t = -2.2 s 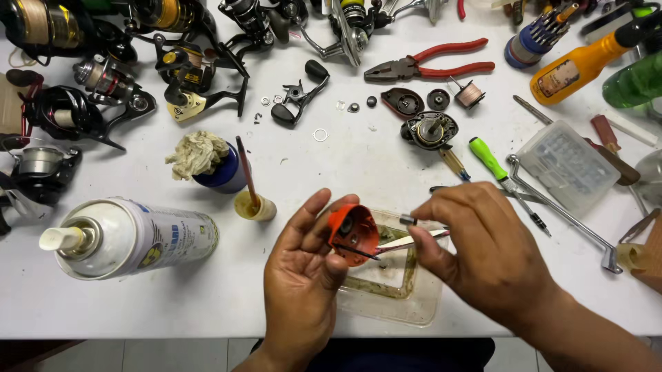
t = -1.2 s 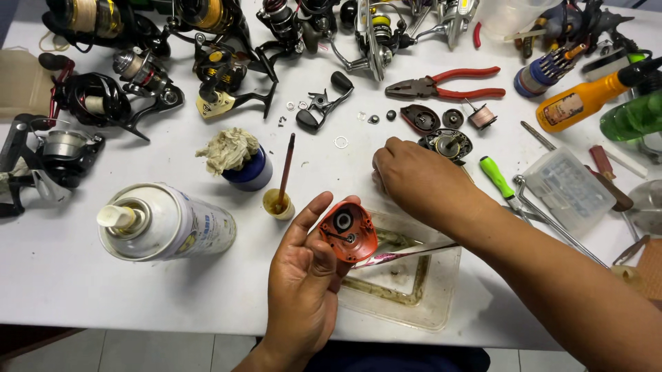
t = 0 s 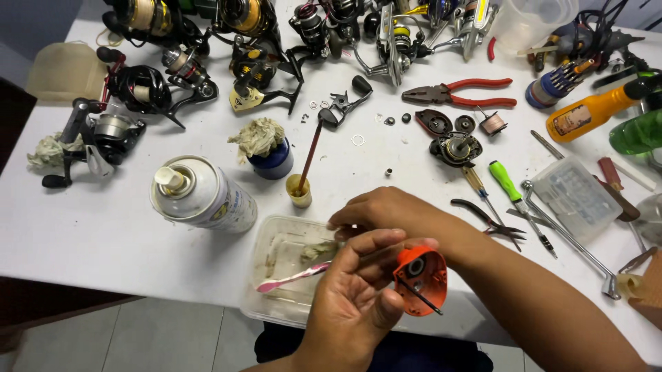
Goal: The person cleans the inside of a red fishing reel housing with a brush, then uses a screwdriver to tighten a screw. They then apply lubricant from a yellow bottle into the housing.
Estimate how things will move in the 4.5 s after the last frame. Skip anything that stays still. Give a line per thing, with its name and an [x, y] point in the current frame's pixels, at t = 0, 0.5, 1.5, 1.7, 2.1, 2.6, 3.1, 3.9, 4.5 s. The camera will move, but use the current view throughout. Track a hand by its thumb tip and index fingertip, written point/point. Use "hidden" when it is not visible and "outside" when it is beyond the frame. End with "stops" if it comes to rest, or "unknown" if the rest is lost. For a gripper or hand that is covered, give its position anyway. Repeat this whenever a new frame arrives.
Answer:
red fishing reel housing: [421, 280] [428, 286] [442, 215] [423, 200] [434, 200] [435, 197] [439, 204] [454, 208] [458, 207]
clear plastic tray with toothbrush: [305, 273] [263, 239] stops
small yellowish grease jar: [299, 191] [299, 191] [526, 178] [520, 173] [511, 173] stops
red-handled paintbrush: [310, 156] [310, 156] [591, 135] [580, 137] [568, 137] [580, 142] [615, 156] [597, 259] [547, 241]
left hand: [394, 296]/[400, 239] [401, 301]/[410, 248] [426, 217]/[420, 199] [408, 199]/[401, 184] [408, 184]/[430, 179] [413, 172]/[444, 183] [417, 180]/[448, 191] [435, 189]/[451, 196] [446, 194]/[452, 195]
right hand: [352, 237]/[332, 229] [313, 213]/[323, 185] [533, 180]/[545, 166] [525, 179]/[541, 162] [517, 172]/[534, 157] [560, 148]/[555, 152] [589, 158]/[585, 162] [644, 243]/[624, 264] [524, 242]/[538, 237]

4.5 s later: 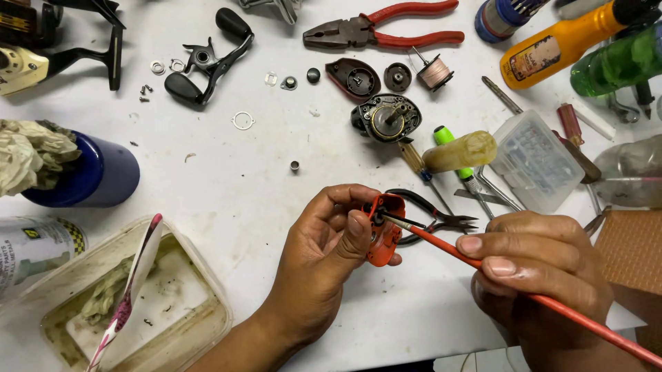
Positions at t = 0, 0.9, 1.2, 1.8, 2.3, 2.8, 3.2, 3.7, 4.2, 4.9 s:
red fishing reel housing: [384, 228] [386, 223] [392, 222] [403, 219] [401, 218] [395, 213] [390, 211] [391, 214] [398, 219] [401, 228]
red-handled paintbrush: [512, 284] [484, 292] [538, 237] [489, 296] [568, 271] [574, 137] [568, 120] [602, 146] [550, 265] [527, 299]
left hand: [362, 218]/[377, 201] [365, 217]/[381, 194] [364, 223]/[383, 182] [390, 243]/[385, 176] [389, 246]/[381, 177] [384, 236]/[373, 172] [376, 230]/[374, 171] [379, 235]/[369, 171] [380, 234]/[385, 183] [388, 242]/[391, 192]
right hand: [478, 270]/[498, 267] [479, 309]/[482, 280] [534, 238]/[537, 230] [488, 318]/[507, 293] [615, 239]/[617, 270] [532, 146]/[526, 133] [528, 129]/[518, 124] [645, 140]/[639, 114] [581, 234]/[561, 270] [489, 268]/[500, 268]

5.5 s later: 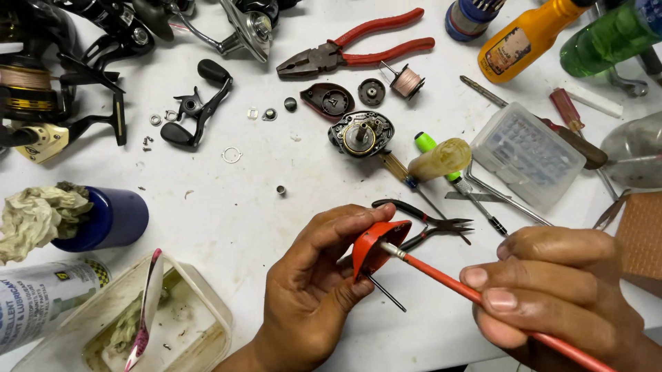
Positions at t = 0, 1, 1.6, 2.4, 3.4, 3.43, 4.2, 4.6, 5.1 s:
red fishing reel housing: [379, 248] [380, 248] [378, 251] [385, 254] [386, 252] [386, 252] [393, 256] [395, 257] [398, 260]
red-handled paintbrush: [494, 307] [465, 313] [504, 309] [479, 310] [481, 316] [479, 315] [483, 313] [460, 316] [486, 313]
left hand: [373, 279]/[367, 221] [376, 286]/[358, 218] [363, 287]/[359, 207] [377, 289]/[358, 231] [376, 282]/[360, 235] [375, 282]/[360, 234] [384, 286]/[376, 227] [380, 289]/[378, 222] [382, 291]/[382, 224]
right hand: [487, 314]/[502, 292] [458, 328]/[473, 300] [505, 314]/[514, 296] [465, 321]/[480, 294] [514, 331]/[528, 320] [509, 332]/[523, 320] [470, 316]/[468, 293] [451, 325]/[458, 314] [475, 319]/[495, 311]

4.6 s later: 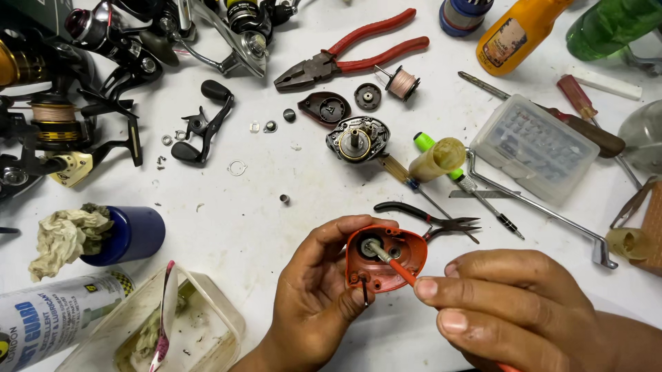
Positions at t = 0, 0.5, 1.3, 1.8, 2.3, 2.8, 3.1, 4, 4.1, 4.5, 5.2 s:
red fishing reel housing: [386, 258] [389, 262] [381, 260] [379, 265] [359, 267] [348, 274] [347, 269] [353, 266] [346, 267] [364, 272] [335, 243]
red-handled paintbrush: [455, 315] [481, 311] [491, 312] [466, 321] [525, 262] [535, 232] [556, 280] [537, 247] [532, 272] [489, 318] [599, 150]
left hand: [369, 291]/[370, 225] [371, 293]/[375, 226] [371, 291]/[368, 235] [373, 295]/[372, 235] [375, 301]/[363, 223] [371, 294]/[346, 241] [372, 286]/[344, 235] [341, 287]/[360, 222] [317, 281]/[364, 220] [338, 280]/[382, 227] [307, 256]/[338, 204]
right hand: [448, 325]/[451, 314] [472, 318]/[486, 309] [497, 311]/[538, 326] [476, 334]/[489, 322] [585, 217]/[573, 241] [623, 221]/[601, 240] [616, 287]/[591, 259] [594, 250]/[618, 225] [592, 274]/[611, 258] [512, 322]/[533, 322] [556, 145]/[568, 133]

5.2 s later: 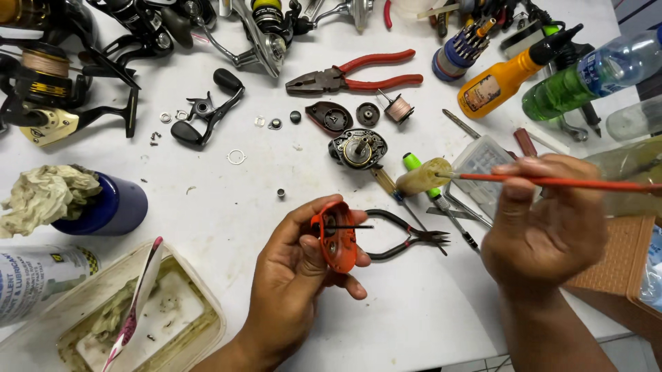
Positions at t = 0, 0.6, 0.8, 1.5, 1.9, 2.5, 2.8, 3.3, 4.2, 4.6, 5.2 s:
red fishing reel housing: [336, 237] [327, 220] [320, 224] [356, 370] [310, 301] [302, 249] [316, 250] [324, 250] stops
small metal sleeve: [280, 193] [280, 193] [280, 193] [280, 193] [280, 193] [323, 239] hidden hidden hidden hidden hidden
red-handled paintbrush: [553, 182] [491, 147] stops
left hand: [314, 243]/[338, 203] [305, 223]/[319, 193] [295, 225]/[313, 197] outside/[371, 332] [281, 309]/[321, 256] [270, 256]/[303, 212] [289, 256]/[316, 210] [299, 259]/[321, 209] [305, 260]/[322, 207] [313, 262]/[317, 222] [318, 269]/[315, 221]
right hand: [522, 176]/[530, 169] [515, 182]/[550, 152] [426, 239]/[448, 220] [309, 189]/[303, 181] [305, 201]/[281, 182] [323, 245]/[323, 232] [315, 263]/[310, 265] [329, 254]/[322, 260] [325, 247]/[323, 241] [329, 243]/[328, 234] [332, 252]/[325, 248]

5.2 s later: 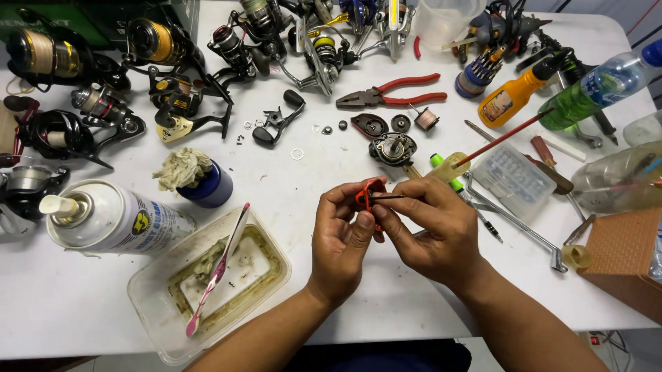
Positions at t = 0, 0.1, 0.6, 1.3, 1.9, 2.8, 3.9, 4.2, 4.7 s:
left hand: [368, 214]/[364, 188] [368, 214]/[363, 187] [362, 205]/[360, 188] [364, 207]/[355, 201] [356, 201]/[361, 191] [361, 202]/[362, 190] [367, 208]/[359, 196] [369, 210]/[360, 196] [381, 215]/[364, 192]
right hand: [378, 203]/[373, 199] [378, 203]/[374, 199] [378, 203]/[373, 199] [381, 207]/[376, 200] [381, 204]/[381, 197] [379, 202]/[376, 192] [382, 200]/[381, 194] [383, 199]/[385, 196] [384, 195]/[386, 196]

